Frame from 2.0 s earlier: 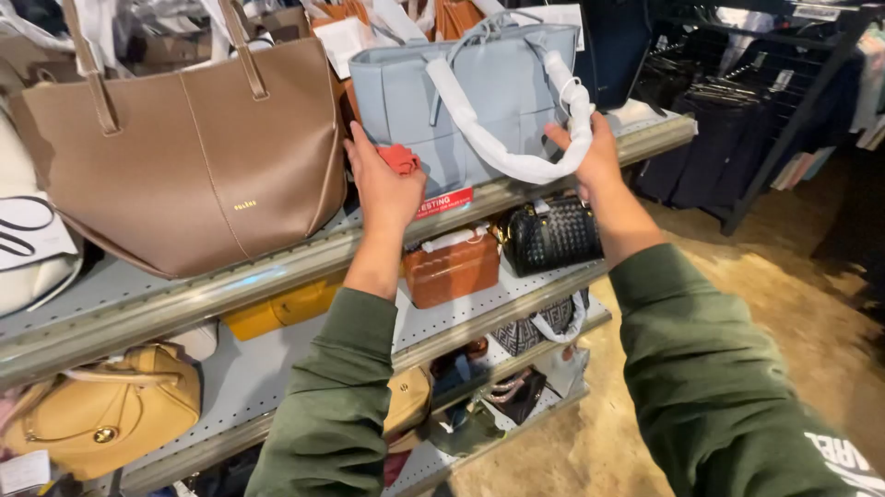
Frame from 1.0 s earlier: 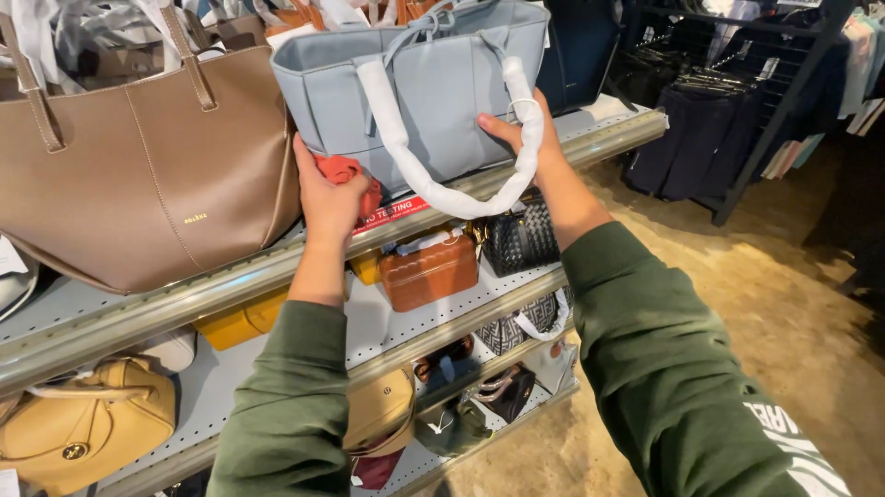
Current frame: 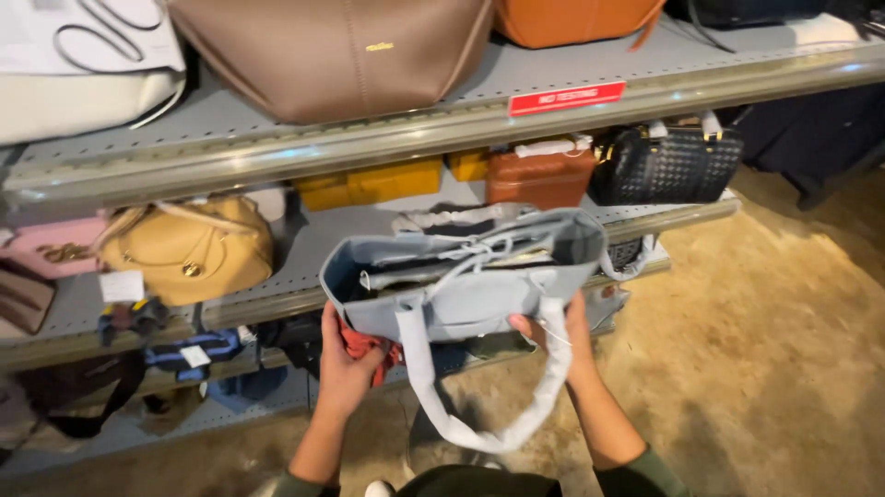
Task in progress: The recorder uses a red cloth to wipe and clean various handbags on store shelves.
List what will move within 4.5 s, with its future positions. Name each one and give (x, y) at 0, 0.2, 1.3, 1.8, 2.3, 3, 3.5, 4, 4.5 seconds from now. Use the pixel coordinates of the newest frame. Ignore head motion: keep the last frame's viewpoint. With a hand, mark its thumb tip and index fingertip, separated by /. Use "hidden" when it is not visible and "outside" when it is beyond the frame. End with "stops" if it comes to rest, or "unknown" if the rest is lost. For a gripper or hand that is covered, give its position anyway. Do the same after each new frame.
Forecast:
red cloth: (368, 347) (333, 333) (326, 274) (323, 252) (319, 293) (346, 366) (304, 288) (297, 251) (295, 259)
light blue tote bag: (463, 283) (407, 268) (374, 224) (363, 219) (353, 213) stops
small mustard-yellow handbag: (189, 251) (189, 251) (189, 251) (189, 251) (189, 251) (189, 251) (189, 251) (201, 244) (215, 250)
left hand: (386, 345)/(342, 294) (351, 321)/(308, 280) (336, 272)/(308, 236) (331, 250)/(280, 219) (325, 283)/(301, 269) (320, 345)/(325, 325) (161, 273)/(140, 259) (185, 240)/(156, 213) (216, 254)/(184, 224)
right hand: (509, 314)/(546, 271) (473, 296)/(502, 256) (446, 244)/(463, 210) (431, 227)/(463, 189) (453, 282)/(484, 262) (339, 381)/(332, 362) (303, 288)/(310, 273) (294, 248)/(306, 234) (284, 263)/(297, 242)

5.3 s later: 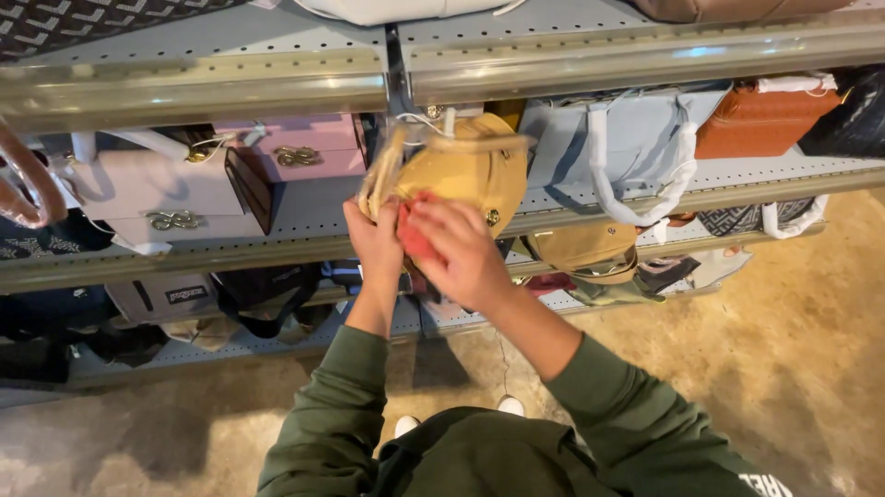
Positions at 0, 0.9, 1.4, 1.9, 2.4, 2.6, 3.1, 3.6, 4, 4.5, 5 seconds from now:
red cloth: (418, 232) (396, 258) (430, 271) (418, 297) (533, 201) (456, 236) (521, 209) (518, 220) (533, 233) (550, 231) (534, 245)
small mustard-yellow handbag: (463, 177) (459, 224) (426, 189) (447, 215) (434, 242) (431, 250) (429, 258) (428, 254) (441, 242) (465, 234) (455, 242)
left hand: (389, 197)/(373, 193) (370, 229)/(361, 220) (339, 228)/(357, 214) (352, 246)/(373, 229) (344, 261)/(364, 246) (349, 262)/(368, 242) (346, 270)/(358, 241) (338, 272)/(347, 243) (329, 257)/(341, 223) (370, 241)/(372, 229) (372, 230)/(393, 220)
right hand: (426, 259)/(412, 221) (402, 275)/(397, 244) (432, 299)/(422, 275) (432, 325)/(414, 303) (527, 219)/(527, 197) (454, 264)/(455, 235) (519, 224)/(522, 201) (518, 231)/(516, 214) (530, 228)/(482, 226) (547, 229)/(503, 217) (530, 240)/(495, 232)

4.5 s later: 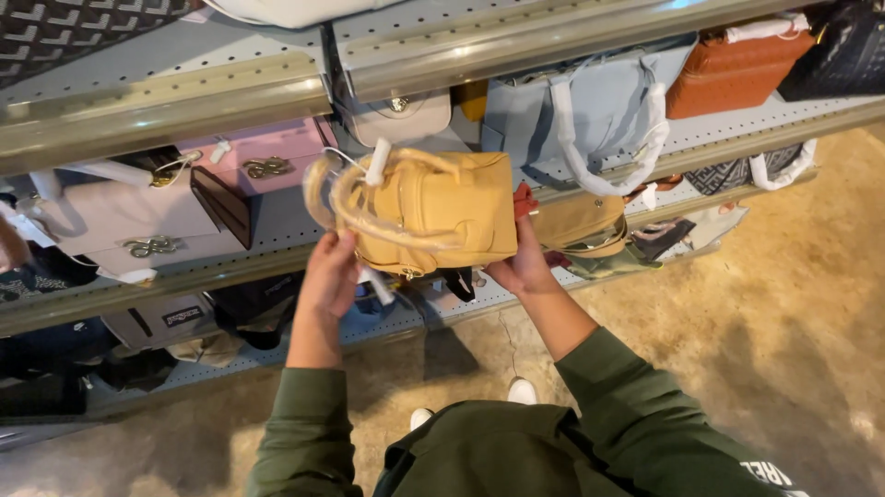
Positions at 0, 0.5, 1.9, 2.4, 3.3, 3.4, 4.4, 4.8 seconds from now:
red cloth: (524, 203) (511, 219) (452, 193) (407, 205) (481, 178) (488, 199) (459, 199) (461, 194)
small mustard-yellow handbag: (431, 210) (424, 220) (373, 212) (377, 206) (387, 235) (379, 233) (370, 180) (362, 193)
left hand: (349, 231)/(352, 221) (348, 220)/(371, 210) (335, 223)/(373, 214) (366, 261)/(378, 256) (387, 261)/(347, 218) (368, 242)/(347, 208) (375, 165)/(330, 215) (382, 192)/(330, 223)
right hand: (521, 201)/(478, 195) (507, 215)/(472, 211) (450, 230)/(441, 190) (417, 248)/(397, 194) (480, 183)/(472, 175) (491, 206)/(483, 192) (457, 190)/(447, 185) (455, 188)/(445, 188)

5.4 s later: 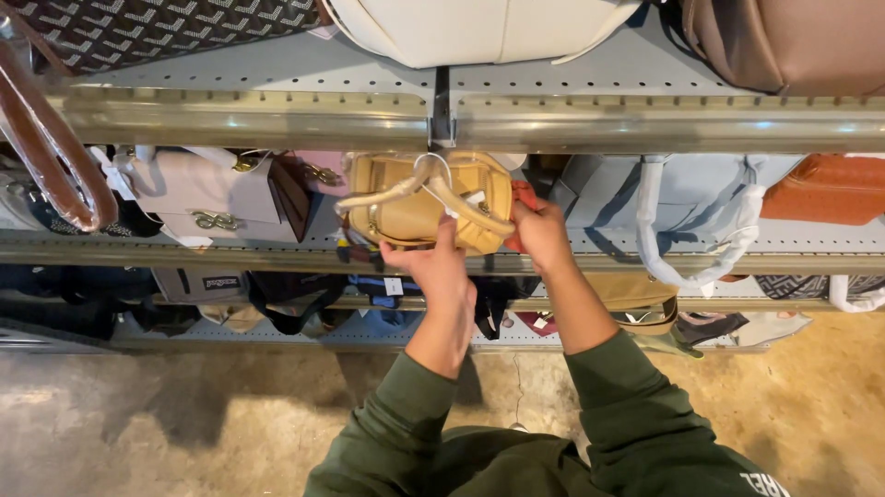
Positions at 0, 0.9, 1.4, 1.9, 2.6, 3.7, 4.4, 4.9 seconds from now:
red cloth: (523, 207) (526, 171) (515, 177) (522, 184) (630, 237) (645, 227) (575, 257) (595, 211)
small mustard-yellow handbag: (429, 202) (383, 192) stops
small cream handbag: hidden (482, 143) (476, 151) (489, 165) (591, 273) (594, 251) (575, 268) (555, 278)
left hand: (446, 217)/(388, 232) (433, 248)/(402, 231) (480, 251)/(473, 234) (464, 246)/(453, 233) (468, 279)/(485, 227) (447, 255)/(464, 226) (472, 266)/(478, 247) (477, 272)/(474, 255)
right hand: (511, 198)/(502, 193) (535, 143)/(533, 139) (511, 140)/(519, 139) (538, 163)/(545, 168) (635, 218)/(618, 213) (639, 244)/(639, 213) (575, 281)/(572, 248) (601, 237)/(595, 194)

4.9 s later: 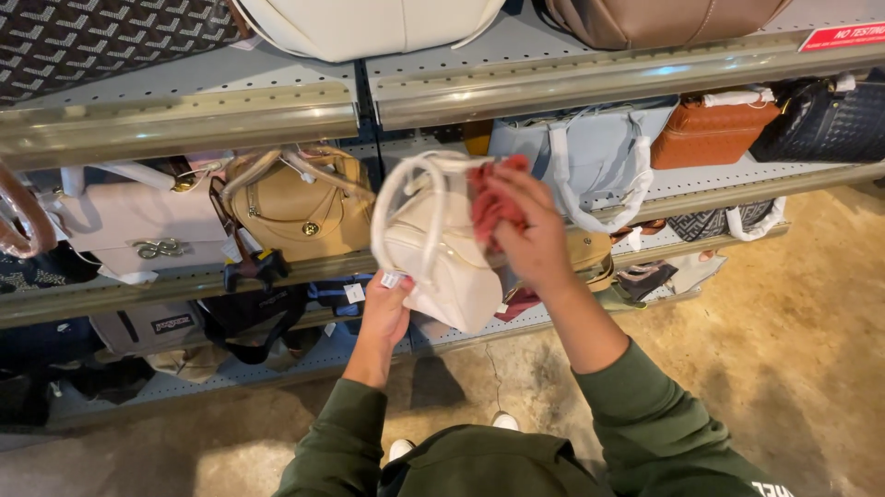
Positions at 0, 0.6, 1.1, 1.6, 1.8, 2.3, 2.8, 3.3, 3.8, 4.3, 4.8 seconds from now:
red cloth: (495, 200) (567, 208) hidden hidden hidden (554, 178) (445, 313) (575, 255) (546, 278) (527, 239) (512, 240)
small cream handbag: (442, 251) (469, 259) (506, 263) (499, 254) (484, 252) (466, 238) (444, 229) (477, 243) (471, 242) (446, 226) (436, 211)
left hand: (412, 278)/(407, 264) (417, 284)/(415, 261) (442, 257)/(427, 231) (422, 269)/(483, 266) (425, 275)/(468, 263) (442, 276)/(403, 230) (413, 266)/(391, 235) (473, 315)/(451, 251) (469, 325)/(452, 268) (412, 264)/(384, 220) (416, 248)/(368, 215)
right hand: (505, 222)/(492, 185) (569, 206)/(566, 201) (574, 216)/(546, 208) (594, 203)/(575, 197) (599, 204)/(582, 200) (557, 205)/(550, 160) (456, 342)/(436, 308) (568, 228)/(540, 232) (546, 265)/(540, 245) (520, 236)/(515, 212) (497, 222)/(493, 210)

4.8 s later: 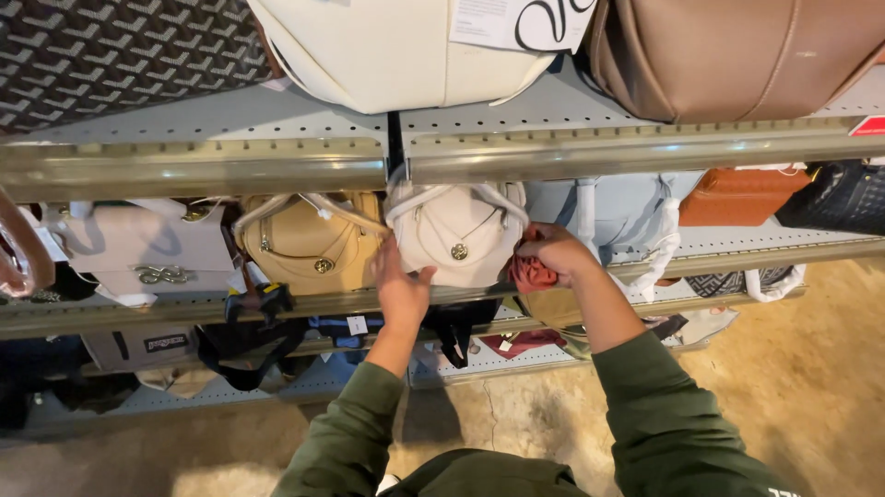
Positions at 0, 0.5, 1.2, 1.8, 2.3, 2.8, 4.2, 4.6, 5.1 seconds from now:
red cloth: (532, 269) (492, 216) (470, 216) (395, 273) (473, 268) (505, 261) (293, 271) (261, 270) (262, 282)
small mustard-yellow handbag: (311, 244) (311, 244) (311, 244) (325, 223) (423, 217) (463, 212) (467, 201) stops
small cream handbag: (459, 235) (448, 203) (440, 193) (434, 184) hidden hidden hidden hidden hidden
pale pink-beige flap bag with gold clasp: (149, 251) (149, 251) (149, 251) (149, 251) (149, 251) (149, 251) (183, 231) (166, 233) (139, 262)
left hand: (435, 269)/(390, 233) (448, 222)/(394, 198) (458, 229)/(432, 202) (306, 249)/(255, 240) (397, 249)/(360, 216) (439, 244)/(401, 209) (113, 236)/(80, 225) (151, 253)/(135, 246) (127, 280)/(108, 239)
right hand: (519, 250)/(516, 237) (485, 189)/(488, 181) (469, 197)/(469, 194) (375, 256)/(380, 233) (461, 244)/(463, 233) (497, 237)/(498, 228) (288, 242)/(291, 232) (241, 245)/(250, 222) (248, 251)/(257, 234)

